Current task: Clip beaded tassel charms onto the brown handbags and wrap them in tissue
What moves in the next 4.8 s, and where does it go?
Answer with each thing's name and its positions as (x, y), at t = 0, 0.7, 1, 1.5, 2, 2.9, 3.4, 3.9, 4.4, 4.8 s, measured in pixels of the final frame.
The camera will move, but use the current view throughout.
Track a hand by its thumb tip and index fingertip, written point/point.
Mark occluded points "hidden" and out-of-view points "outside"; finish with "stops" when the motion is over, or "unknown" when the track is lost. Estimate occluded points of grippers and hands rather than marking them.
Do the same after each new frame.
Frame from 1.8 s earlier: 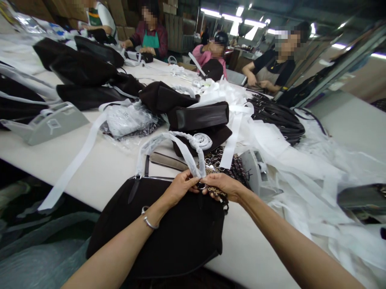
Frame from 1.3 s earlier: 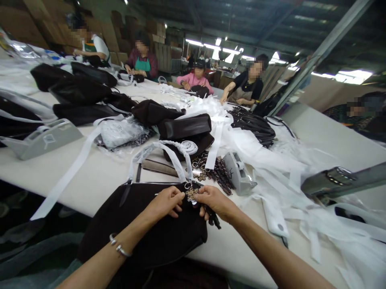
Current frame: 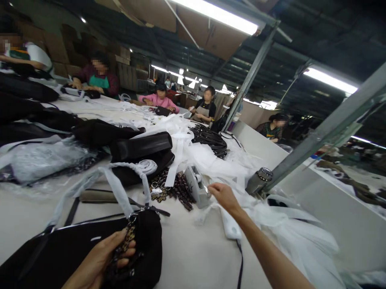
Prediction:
small piece of clear tape: hidden hidden hidden (195, 215) (205, 215) (208, 215) (198, 218) (179, 199) (182, 195) (145, 205)
right hand: (209, 188)/(206, 191) (208, 158)/(211, 160) (214, 159)/(218, 155) (200, 221)/(193, 214) (203, 215)/(202, 215) (204, 216)/(203, 214) (202, 228)/(199, 222) (185, 203)/(183, 209) (189, 206)/(179, 193) (152, 200)/(150, 203)

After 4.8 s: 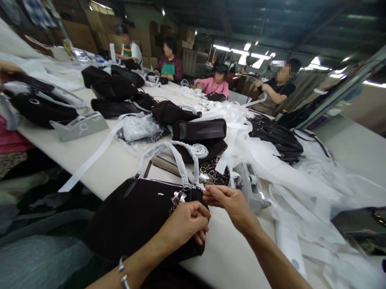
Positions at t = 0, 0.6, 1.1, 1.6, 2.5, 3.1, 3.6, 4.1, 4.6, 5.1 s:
beaded tassel charm with leopard tag: (177, 201) (177, 201) (179, 209) (181, 212) (179, 209) (178, 203) (181, 203) (182, 211) stops
small piece of clear tape: (203, 189) (205, 173) (196, 179) (191, 192) hidden hidden hidden hidden hidden hidden
left hand: (209, 222)/(210, 219) (206, 216)/(205, 215) (181, 190)/(182, 186) (185, 195)/(187, 190) (184, 185)/(185, 187) (186, 198)/(186, 191) (183, 198)/(187, 187) (185, 195)/(188, 193) (184, 196)/(189, 191) (185, 192)/(186, 188)
right hand: (211, 187)/(206, 187) (221, 171)/(211, 174) (202, 179)/(198, 183) (196, 193)/(197, 201) (194, 194)/(193, 201) (195, 195)/(197, 204) (194, 193)/(198, 202) (192, 198)/(192, 203) (198, 199)/(187, 191) (196, 195)/(190, 192)

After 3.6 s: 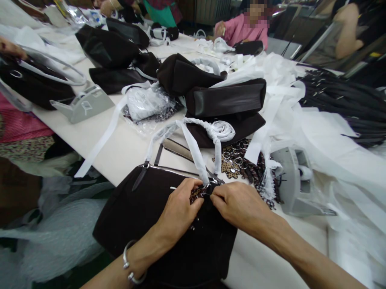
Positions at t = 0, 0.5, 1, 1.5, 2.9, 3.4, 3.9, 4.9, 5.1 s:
beaded tassel charm with leopard tag: (198, 196) (199, 205) (201, 208) (201, 207) (209, 201) (202, 196) (204, 202) (203, 207) (201, 205)
left hand: (200, 198)/(205, 185) (203, 195)/(208, 192) (202, 197)/(209, 191) (203, 191)/(204, 186) (204, 189)/(210, 188) (208, 187)/(204, 186) (197, 187)/(204, 186) (203, 206)/(212, 192) (203, 193)/(211, 195)
right hand: (215, 194)/(221, 206) (212, 198)/(213, 203) (221, 200)/(205, 188) (218, 197)/(210, 191) (221, 190)/(216, 189) (220, 192)/(213, 191) (220, 193)/(214, 197) (219, 203)/(213, 206) (218, 204)/(215, 208)

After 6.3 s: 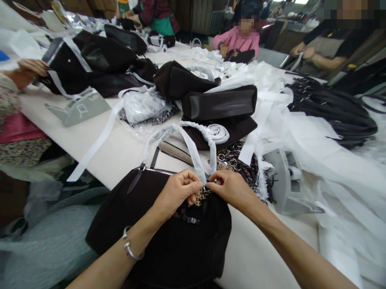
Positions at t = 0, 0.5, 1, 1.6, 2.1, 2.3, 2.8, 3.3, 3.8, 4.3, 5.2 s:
beaded tassel charm with leopard tag: (194, 203) (189, 225) stops
small piece of clear tape: (204, 184) (200, 176) (201, 174) (204, 175) (201, 180) (200, 181) (201, 180) (209, 176) (212, 164) (208, 181) (204, 182)
left hand: (204, 183)/(199, 184) (199, 187)/(199, 189) (198, 188)/(202, 185) (200, 186)/(204, 180) (197, 189)/(203, 182) (197, 189)/(202, 180) (198, 190)/(203, 174) (205, 179)/(210, 181) (214, 180)/(210, 186) (206, 179)/(205, 186) (203, 179)/(205, 186)
right hand: (210, 184)/(211, 185) (202, 174)/(204, 182) (203, 176)/(203, 182) (205, 180)/(203, 181) (209, 189)/(201, 182) (209, 190)/(199, 180) (209, 187)/(199, 178) (216, 179)/(210, 169) (219, 161)/(219, 156) (207, 172)/(205, 173) (208, 180)/(206, 180)

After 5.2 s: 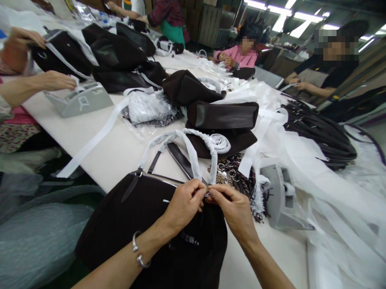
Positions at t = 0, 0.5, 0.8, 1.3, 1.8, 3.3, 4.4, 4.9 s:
dark brown handbag: (154, 233) (154, 233) (154, 233) (154, 233) (154, 233) (155, 188) (130, 71) (130, 71)
beaded tassel charm with leopard tag: (187, 237) (187, 237) (187, 237) (187, 237) (187, 237) (159, 185) hidden hidden
dark brown handbag: (188, 88) (188, 88) (188, 88) (188, 88) (188, 88) (188, 88) (182, 91) (220, 50)
left hand: (207, 189)/(208, 196) (207, 188)/(207, 196) (206, 189)/(205, 197) (205, 190)/(205, 199) (207, 192)/(207, 200) (58, 180)/(69, 157) (150, 177)/(154, 170) unknown
right hand: (212, 190)/(209, 189) (212, 190)/(208, 189) (210, 190)/(206, 190) (207, 191)/(207, 192) (211, 192)/(209, 195) (209, 190)/(214, 168) (186, 95)/(191, 72) outside

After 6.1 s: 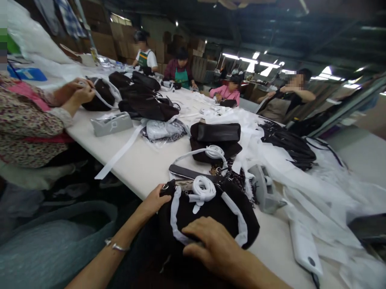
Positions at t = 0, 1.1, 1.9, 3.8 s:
dark brown handbag: (208, 221) (210, 215) (217, 204) (184, 214)
coiled strap wrapped in white tissue: (203, 189) (206, 167) (209, 170) hidden
left hand: (171, 195)/(171, 186) (192, 193)/(191, 188) (209, 183)/(209, 187) (161, 184)/(154, 179)
right hand: (187, 246)/(184, 228) (205, 163)/(202, 164) (197, 175)/(195, 177) (251, 179)/(250, 183)

